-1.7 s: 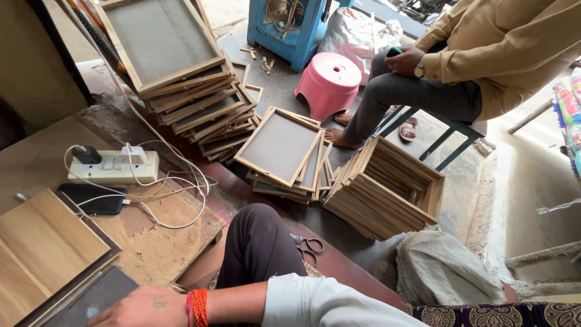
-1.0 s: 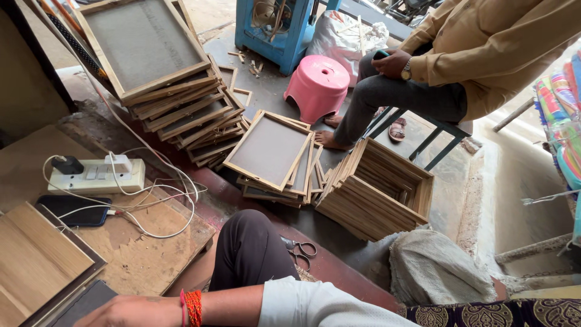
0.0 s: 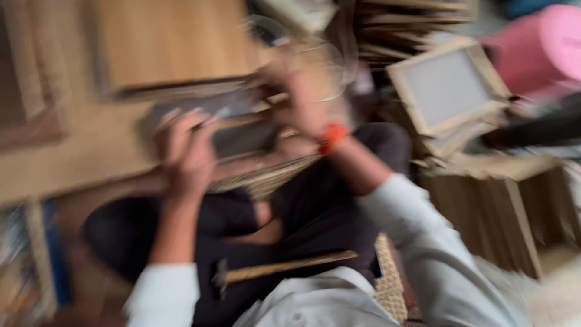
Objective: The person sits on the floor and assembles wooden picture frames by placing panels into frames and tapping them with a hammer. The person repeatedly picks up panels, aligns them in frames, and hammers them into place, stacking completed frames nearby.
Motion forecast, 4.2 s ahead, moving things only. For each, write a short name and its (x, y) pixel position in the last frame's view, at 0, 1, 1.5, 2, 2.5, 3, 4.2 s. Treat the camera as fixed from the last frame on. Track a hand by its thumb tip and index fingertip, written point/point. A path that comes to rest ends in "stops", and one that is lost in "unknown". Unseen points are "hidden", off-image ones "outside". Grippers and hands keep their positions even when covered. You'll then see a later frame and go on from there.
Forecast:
wooden frame with dark lettered backing panel: (245, 136) (224, 142) (217, 144) (208, 148) (210, 154) (214, 152) (167, 102)
left hand: (202, 119)/(212, 114) (200, 131)/(207, 125) (139, 156)/(91, 136) (21, 237)/(15, 228) (26, 233)/(23, 233) (26, 229)/(24, 229) (24, 187)/(12, 191)
right hand: (258, 105)/(245, 85) (233, 114)/(236, 108) (253, 136)/(237, 89) (239, 132)/(219, 120) (237, 125)/(235, 126) (242, 127)/(234, 122) (219, 119)/(206, 107)

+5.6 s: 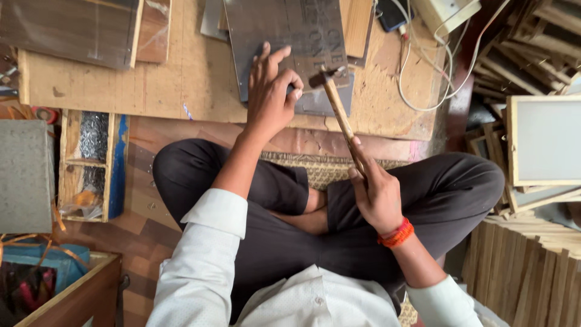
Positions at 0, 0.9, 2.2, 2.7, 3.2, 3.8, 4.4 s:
wooden-handled hammer: (341, 118) (327, 119) (314, 260) (320, 256) stops
wooden frame with dark lettered backing panel: (286, 41) (286, 45) (284, 43) (280, 20) outside (476, 102) (570, 157)
left hand: (299, 90)/(293, 89) (281, 92)/(293, 65) (301, 94)/(298, 83) (242, 92)/(234, 77) (300, 107)/(293, 86) (312, 178)/(315, 172) (323, 186)/(325, 180)
right hand: (352, 169)/(357, 138) (345, 171)/(346, 146) (346, 255)/(348, 235) (320, 109)/(326, 77) (355, 105)/(330, 85) (464, 192)/(476, 162) outside/(538, 181)

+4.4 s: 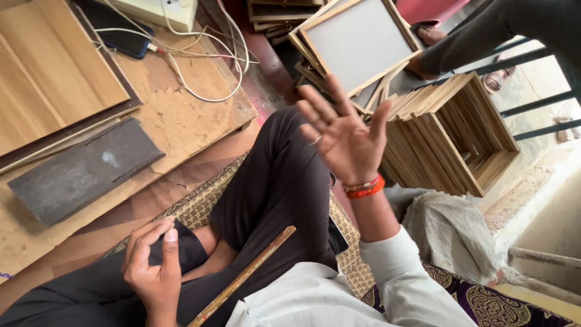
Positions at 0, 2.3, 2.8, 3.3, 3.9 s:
open light wooden frame: (474, 132) (309, 86) (150, 200) (110, 209) (68, 177)
right hand: (391, 107)/(329, 84) (304, 163)/(292, 149) (207, 275)/(186, 268) (225, 133)/(216, 109) (238, 181)/(218, 143)

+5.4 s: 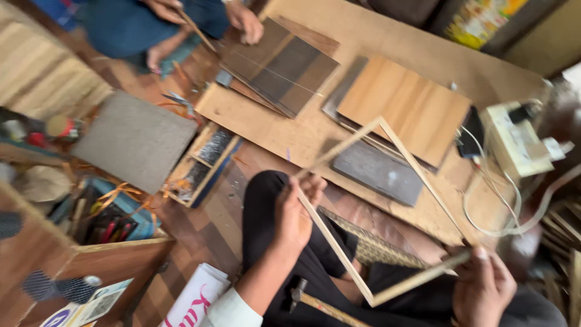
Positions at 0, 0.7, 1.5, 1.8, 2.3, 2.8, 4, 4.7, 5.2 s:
wooden-handled hammer: (329, 311) (329, 311) (399, 197) (389, 193) (392, 196) (388, 200) outside stops
open light wooden frame: (381, 213) (390, 100) (342, 114) (339, 113) (336, 118) (334, 121) (395, 241) (396, 235) (394, 211)
left hand: (291, 177)/(307, 173) (331, 156)/(337, 142) (359, 165)/(358, 159) (348, 152)/(340, 147) (342, 152)/(328, 147) (341, 153)/(327, 149) (368, 187)/(364, 163) (368, 159)/(373, 164) (349, 152)/(359, 146)
right hand: (483, 254)/(469, 251) (411, 298)/(407, 283) (401, 233)/(409, 210) (391, 224)/(396, 202) (394, 226)/(398, 203) (392, 237)/(396, 213) (484, 285)/(482, 280) (509, 273)/(498, 272) (510, 256)/(506, 255)

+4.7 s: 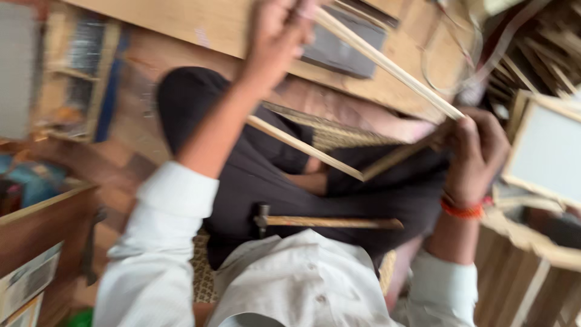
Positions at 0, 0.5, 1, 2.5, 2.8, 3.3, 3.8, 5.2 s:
open light wooden frame: (354, 104) (352, 74) outside outside outside outside outside outside
dark striped panel with gray reverse: (16, 73) (16, 73) (16, 73) outside outside outside outside outside
left hand: (311, 4)/(319, 13) outside (250, 16)/outside outside outside (255, 5)/outside (248, 24)/outside (214, 10)/outside
right hand: (465, 118)/(453, 120) (475, 100)/(469, 100) (384, 70)/(389, 50) (388, 65)/(393, 46) (392, 64)/(400, 47) (388, 74)/(407, 48) (373, 61)/(378, 49) (365, 52)/(364, 41)

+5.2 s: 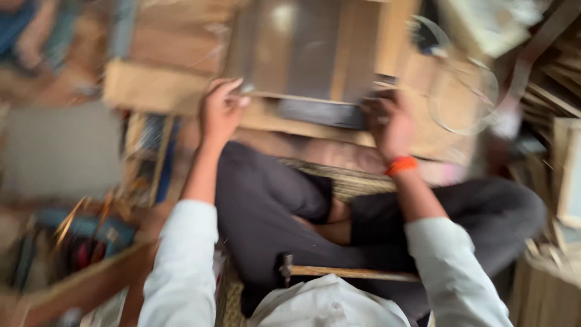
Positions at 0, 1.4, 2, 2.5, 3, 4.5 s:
wooden-handled hammer: (345, 273) (365, 208) (394, 157) (391, 143) (376, 142) (378, 144)
dark striped panel with gray reverse: (304, 47) (308, 62) (306, 65) (304, 69) (304, 68) (309, 56)
left hand: (240, 99)/(235, 83) (327, 91)/(329, 90) (357, 107)/(354, 102) (357, 108)/(352, 102) (341, 101)/(356, 85) (253, 97)/(249, 83)
right hand: (369, 111)/(367, 103) (383, 238)/(388, 218) (394, 187)/(397, 164) (388, 188)/(397, 162) (388, 188)/(395, 164) (378, 190)/(385, 162)

